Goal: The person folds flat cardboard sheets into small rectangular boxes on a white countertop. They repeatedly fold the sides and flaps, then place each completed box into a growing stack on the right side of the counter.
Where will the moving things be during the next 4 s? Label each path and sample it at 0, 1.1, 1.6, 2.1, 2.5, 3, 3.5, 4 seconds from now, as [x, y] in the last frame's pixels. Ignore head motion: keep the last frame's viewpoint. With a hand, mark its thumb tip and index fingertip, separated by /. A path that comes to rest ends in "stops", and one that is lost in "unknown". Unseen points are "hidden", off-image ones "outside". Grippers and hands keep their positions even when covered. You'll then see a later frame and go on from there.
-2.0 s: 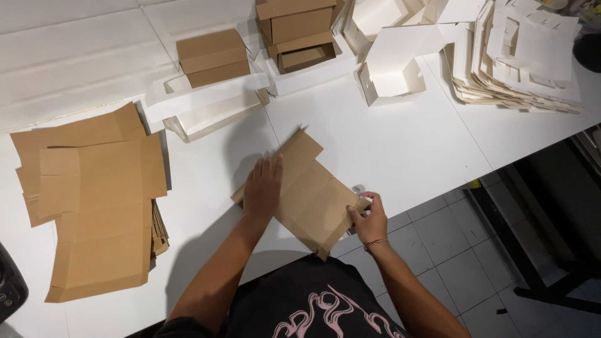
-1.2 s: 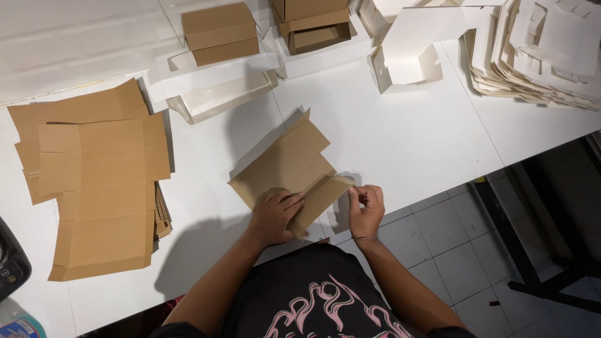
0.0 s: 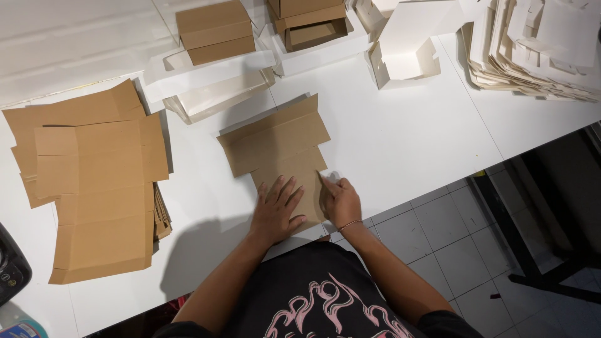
brown cardboard box blank: [284, 160] [295, 177] [291, 180] [294, 179] [294, 179] [290, 179] [294, 171] [296, 165]
left hand: [307, 217]/[302, 189] [279, 185]/[274, 192] [268, 201]/[260, 198] [284, 196]/[277, 192] [267, 221]/[242, 213] [267, 225]/[267, 228] [258, 226]/[257, 199] [283, 219]/[282, 192]
right hand: [329, 193]/[323, 179] [341, 201]/[339, 193] [325, 188]/[332, 183] [306, 191]/[309, 180] [329, 210]/[346, 193] [325, 231]/[329, 219] [323, 223]/[323, 205] [308, 221]/[314, 201]

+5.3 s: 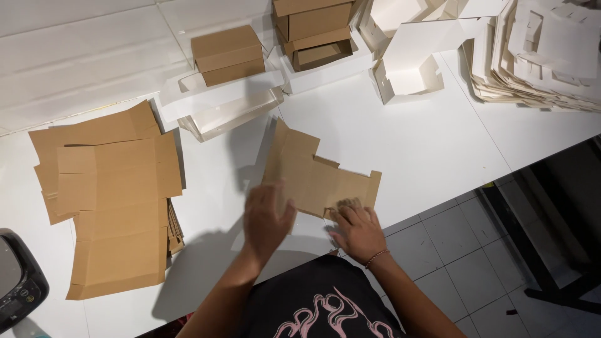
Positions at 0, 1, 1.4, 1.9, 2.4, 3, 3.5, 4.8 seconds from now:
brown cardboard box blank: [315, 178] [327, 184] [328, 186] [329, 176] [329, 191] [322, 188] [319, 174] [318, 202]
left hand: [291, 201]/[283, 185] [307, 210]/[297, 210] [295, 219]/[279, 203] [321, 237]/[309, 196] [292, 243]/[281, 225] [293, 228]/[291, 236] [288, 205]/[278, 198] [291, 223]/[292, 209]
right hand: [333, 228]/[335, 212] [355, 214]/[375, 215] [362, 227]/[366, 210] [339, 224]/[349, 197] [358, 252]/[372, 237] [360, 230]/[368, 215] [355, 200]/[370, 196] [359, 219]/[355, 211]

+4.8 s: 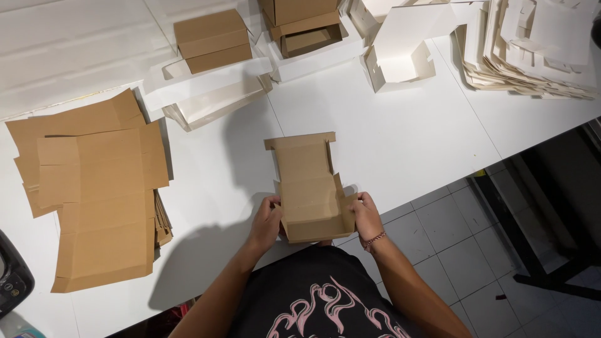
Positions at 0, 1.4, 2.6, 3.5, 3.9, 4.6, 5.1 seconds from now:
brown cardboard box blank: [310, 192] [317, 223] [311, 221] [308, 204] [279, 194] [193, 15] [195, 22]
left hand: [282, 213]/[283, 200] [277, 221]/[285, 199] [286, 229]/[279, 193] [293, 228]/[290, 183] [235, 197]/[240, 169] [131, 303]/[129, 294] [99, 240]/[68, 239]
right hand: [351, 209]/[347, 201] [341, 225]/[337, 203] [340, 221]/[339, 194] [319, 226]/[327, 186] [316, 171]/[294, 164] outside [200, 108]/[196, 82]

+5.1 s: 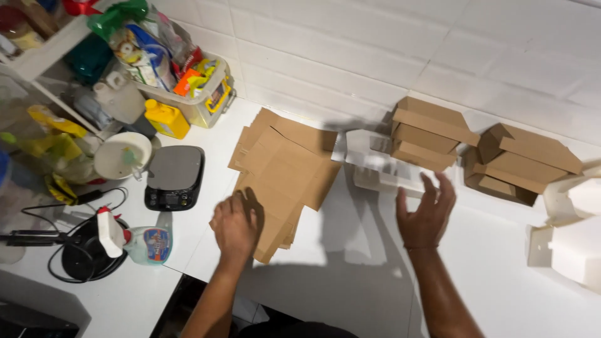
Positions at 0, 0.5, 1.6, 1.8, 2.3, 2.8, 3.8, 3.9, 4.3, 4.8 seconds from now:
brown cardboard box blank: [277, 188] [278, 190] [405, 264] [397, 287] [411, 292] [410, 293] [407, 290] [403, 288] [403, 288] [389, 275]
left hand: [253, 213]/[239, 197] [228, 209]/[229, 209] [397, 286]/[388, 264] [425, 294]/[422, 269] outside/[450, 314] outside/[463, 305] [450, 334]/[460, 294] [438, 328]/[452, 293] [434, 323]/[443, 282] [409, 288]/[409, 267]
right hand: [405, 188]/[424, 174] [359, 282]/[376, 267] [495, 318]/[484, 319] [474, 326]/[477, 324] outside [453, 322]/[472, 311] outside outside [491, 326]/[463, 316] [407, 296]/[426, 277]

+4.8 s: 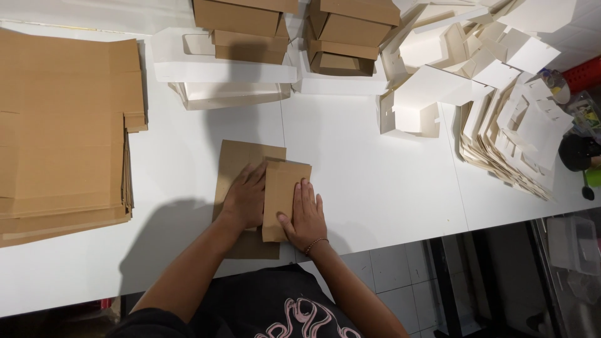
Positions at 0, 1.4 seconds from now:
brown cardboard box blank: [261, 199] [275, 200]
left hand: [280, 205]/[277, 183] [273, 219]/[273, 181]
right hand: [280, 213]/[297, 186] [350, 214]/[316, 190]

